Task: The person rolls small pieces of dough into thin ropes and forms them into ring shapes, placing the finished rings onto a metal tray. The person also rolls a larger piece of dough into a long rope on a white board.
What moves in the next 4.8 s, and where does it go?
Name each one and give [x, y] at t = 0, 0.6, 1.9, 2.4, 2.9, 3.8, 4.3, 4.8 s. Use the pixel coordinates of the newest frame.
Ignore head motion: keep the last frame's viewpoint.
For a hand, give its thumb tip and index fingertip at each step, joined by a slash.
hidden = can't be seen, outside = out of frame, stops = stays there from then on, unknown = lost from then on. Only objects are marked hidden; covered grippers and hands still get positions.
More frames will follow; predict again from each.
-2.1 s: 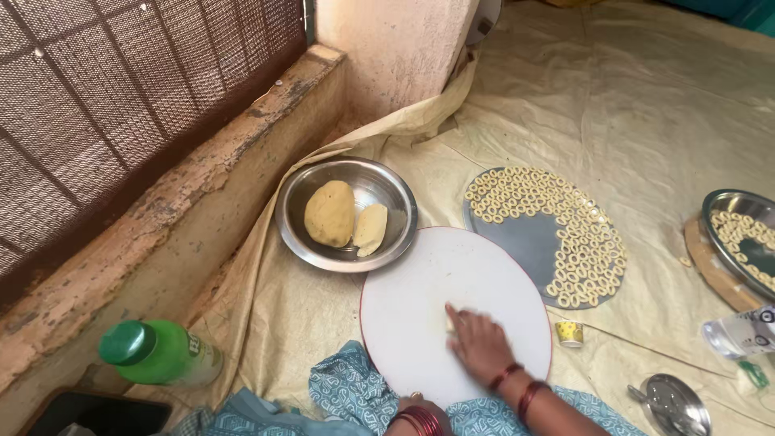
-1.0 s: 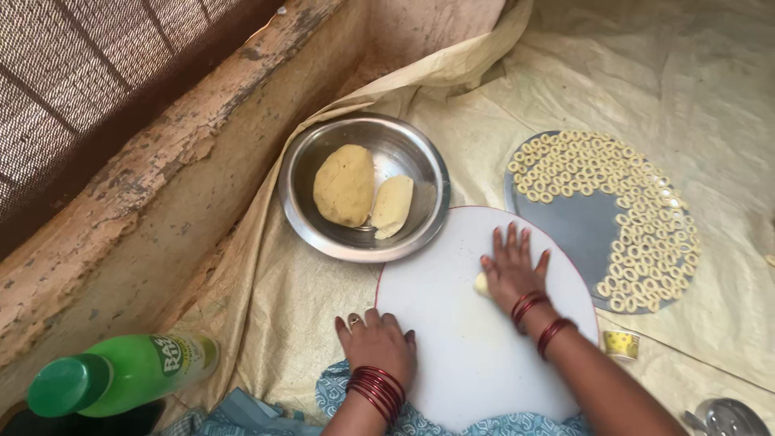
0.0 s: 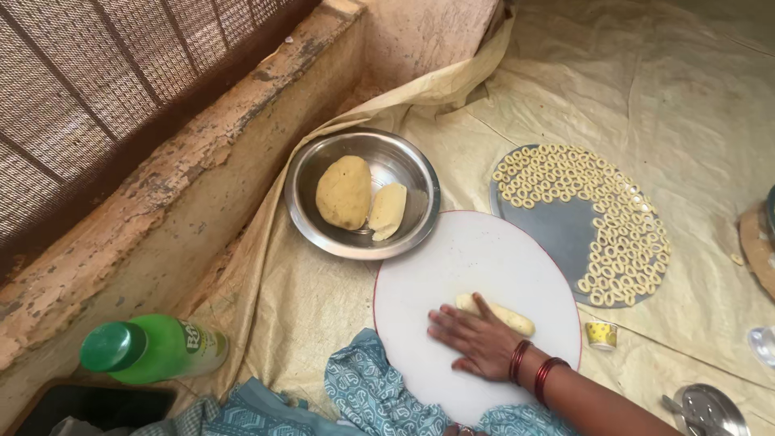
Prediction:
dough rope: [496, 315] [491, 317] [490, 292] [487, 322] [487, 322] [497, 299] [477, 285] [463, 327]
left hand: outside/[459, 429] outside/[467, 435] [416, 328]/[396, 320] [419, 332]/[397, 324] [416, 328]/[398, 322] [418, 328]/[397, 319] [408, 324]/[392, 322] [398, 309]/[387, 314]
right hand: [449, 376]/[428, 344] [480, 321]/[494, 282] [459, 288]/[469, 259] [522, 281]/[546, 256] [447, 242]/[455, 205] [471, 279]/[495, 251] [450, 261]/[462, 235] [463, 281]/[466, 269]

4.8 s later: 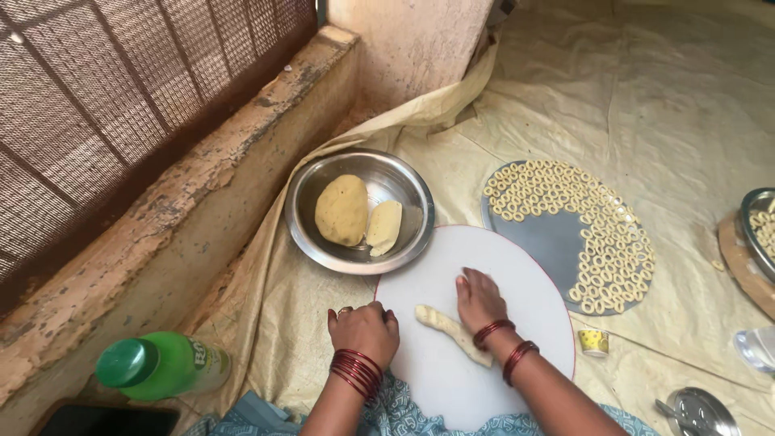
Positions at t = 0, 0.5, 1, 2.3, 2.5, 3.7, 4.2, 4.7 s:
dough rope: [455, 332] [436, 357] [497, 341] [493, 344] [485, 369] [488, 323] [486, 344] [489, 304]
left hand: [389, 316]/[379, 321] [386, 317]/[372, 318] [391, 322]/[376, 323] [394, 349]/[380, 309] [393, 347]/[380, 310] [403, 338]/[383, 322] stops
right hand: [454, 285]/[456, 273] [405, 355]/[408, 328] [500, 314]/[494, 318] [466, 334]/[474, 301] [451, 368]/[466, 334] [449, 297]/[455, 266] [519, 324]/[512, 303] [479, 304]/[501, 274]

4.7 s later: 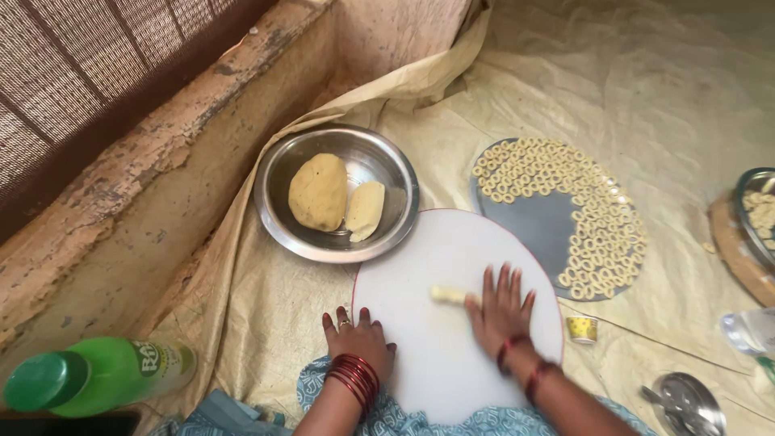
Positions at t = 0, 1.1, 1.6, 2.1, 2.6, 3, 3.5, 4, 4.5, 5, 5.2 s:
dough rope: [480, 299] [479, 308] [481, 342] [487, 278] [484, 281] [470, 338] [469, 328] [477, 257] [468, 284] [465, 315] [462, 316]
left hand: [390, 344]/[370, 323] [393, 347]/[371, 320] [394, 351]/[374, 327] [397, 340]/[376, 322] [381, 328]/[373, 319] [368, 320]/[362, 314] [369, 325]/[363, 318] [378, 320]/[368, 311] [378, 323]/[370, 314] [377, 329]/[372, 322] [379, 331]/[372, 322]
right hand: [469, 300]/[492, 268] [462, 316]/[463, 283] [423, 365]/[443, 325] [417, 236]/[437, 211] [412, 246]/[430, 221] [401, 351]/[412, 317] [443, 369]/[467, 333] [458, 224]/[482, 208] [438, 282]/[442, 254] [480, 348]/[492, 318] [494, 346]/[518, 315]

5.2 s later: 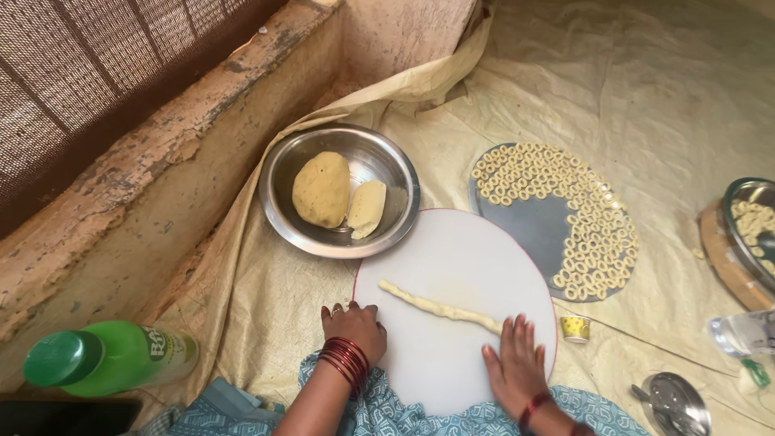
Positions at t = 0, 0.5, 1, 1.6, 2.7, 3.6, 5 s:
dough rope: [458, 314] [475, 266] [465, 295] [462, 340] [385, 299] [440, 320] [458, 287]
short dough rope piece: hidden hidden hidden hidden [499, 323] [471, 228] [471, 228]
left hand: [376, 326]/[369, 317] [375, 319]/[371, 312] [374, 320]/[369, 313] [387, 323]/[378, 305] [392, 293]/[390, 287] [406, 311]/[405, 292] [400, 332]/[383, 322]
right hand: [488, 343]/[512, 314] [499, 233]/[520, 217] [481, 296]/[492, 264] [468, 356]/[474, 329] [532, 291]/[523, 281] [447, 306]/[447, 295] [456, 246]/[484, 226]

